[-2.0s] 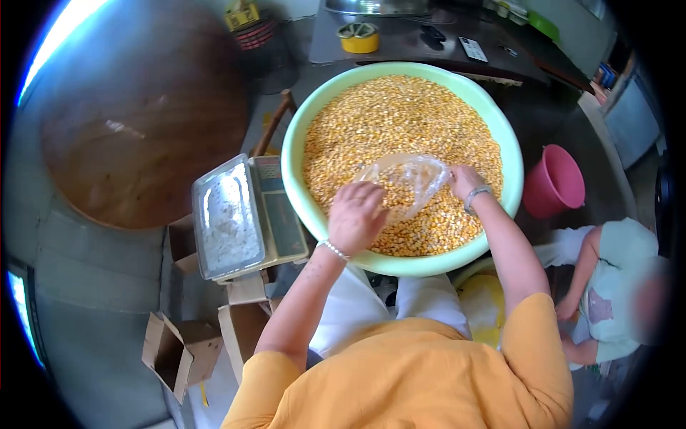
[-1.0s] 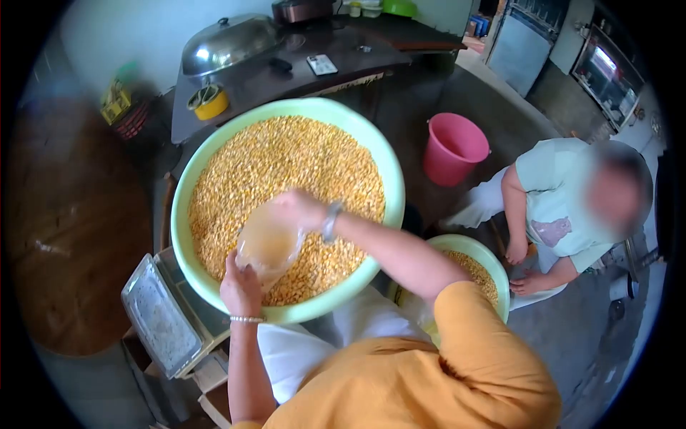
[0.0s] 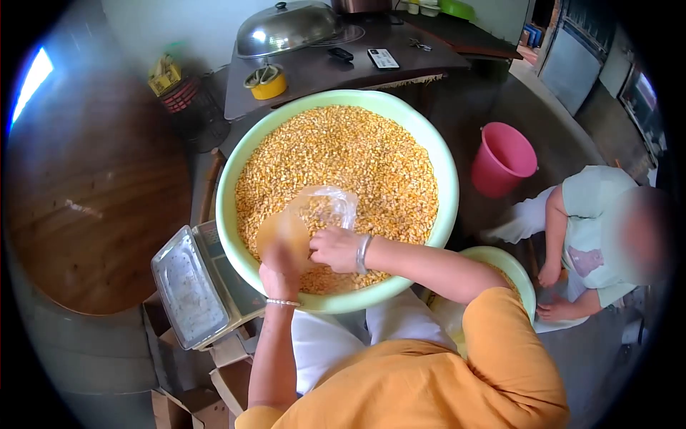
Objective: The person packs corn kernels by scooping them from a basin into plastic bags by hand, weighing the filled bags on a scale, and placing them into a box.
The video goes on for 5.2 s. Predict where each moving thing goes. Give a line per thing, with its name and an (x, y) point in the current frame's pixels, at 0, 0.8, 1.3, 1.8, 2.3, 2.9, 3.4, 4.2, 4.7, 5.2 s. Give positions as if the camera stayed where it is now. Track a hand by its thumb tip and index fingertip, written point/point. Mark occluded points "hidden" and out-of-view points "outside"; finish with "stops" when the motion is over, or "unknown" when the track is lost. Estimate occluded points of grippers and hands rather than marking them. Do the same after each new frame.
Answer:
clear plastic bag: (305, 222) (321, 224) (320, 225) (320, 226) (318, 232) (325, 222) stops
right hand: (329, 261)/(318, 258) (378, 211)/(384, 209) (370, 217)/(380, 217) (369, 196)/(377, 202) (303, 212)/(310, 213) (384, 191)/(389, 191) (364, 208)/(376, 210) (290, 217)/(296, 221) (369, 174)/(359, 173) (358, 214)/(358, 215)

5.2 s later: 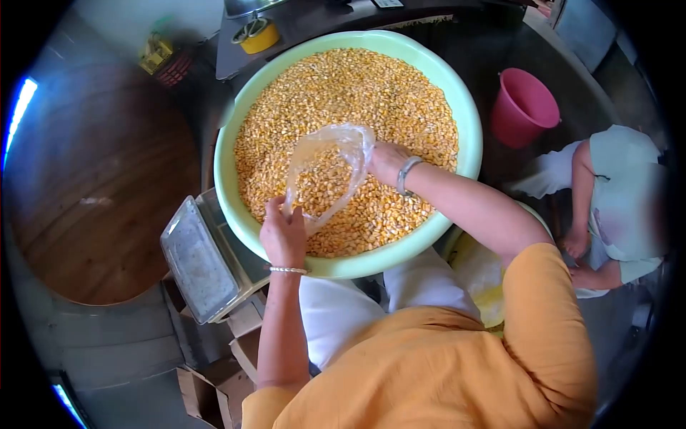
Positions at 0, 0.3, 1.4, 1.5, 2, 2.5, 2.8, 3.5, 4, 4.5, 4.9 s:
left hand: (297, 209)/(283, 200) (296, 208)/(285, 200) (285, 208)/(280, 200) (289, 208)/(281, 201) (294, 210)/(283, 201) (294, 210)/(286, 202) (292, 208)/(283, 201) (284, 202)/(285, 202) (282, 204)/(282, 201) (299, 210)/(286, 200) unknown
right hand: (368, 163)/(369, 165) (371, 166)/(376, 169) (300, 185)/(294, 192) (315, 168)/(301, 176) (366, 145)/(365, 131) (366, 164)/(368, 164) (370, 156)/(371, 159) (292, 145)/(304, 156) (297, 152)/(295, 157) (360, 101)/(349, 104) (361, 162)/(374, 163)

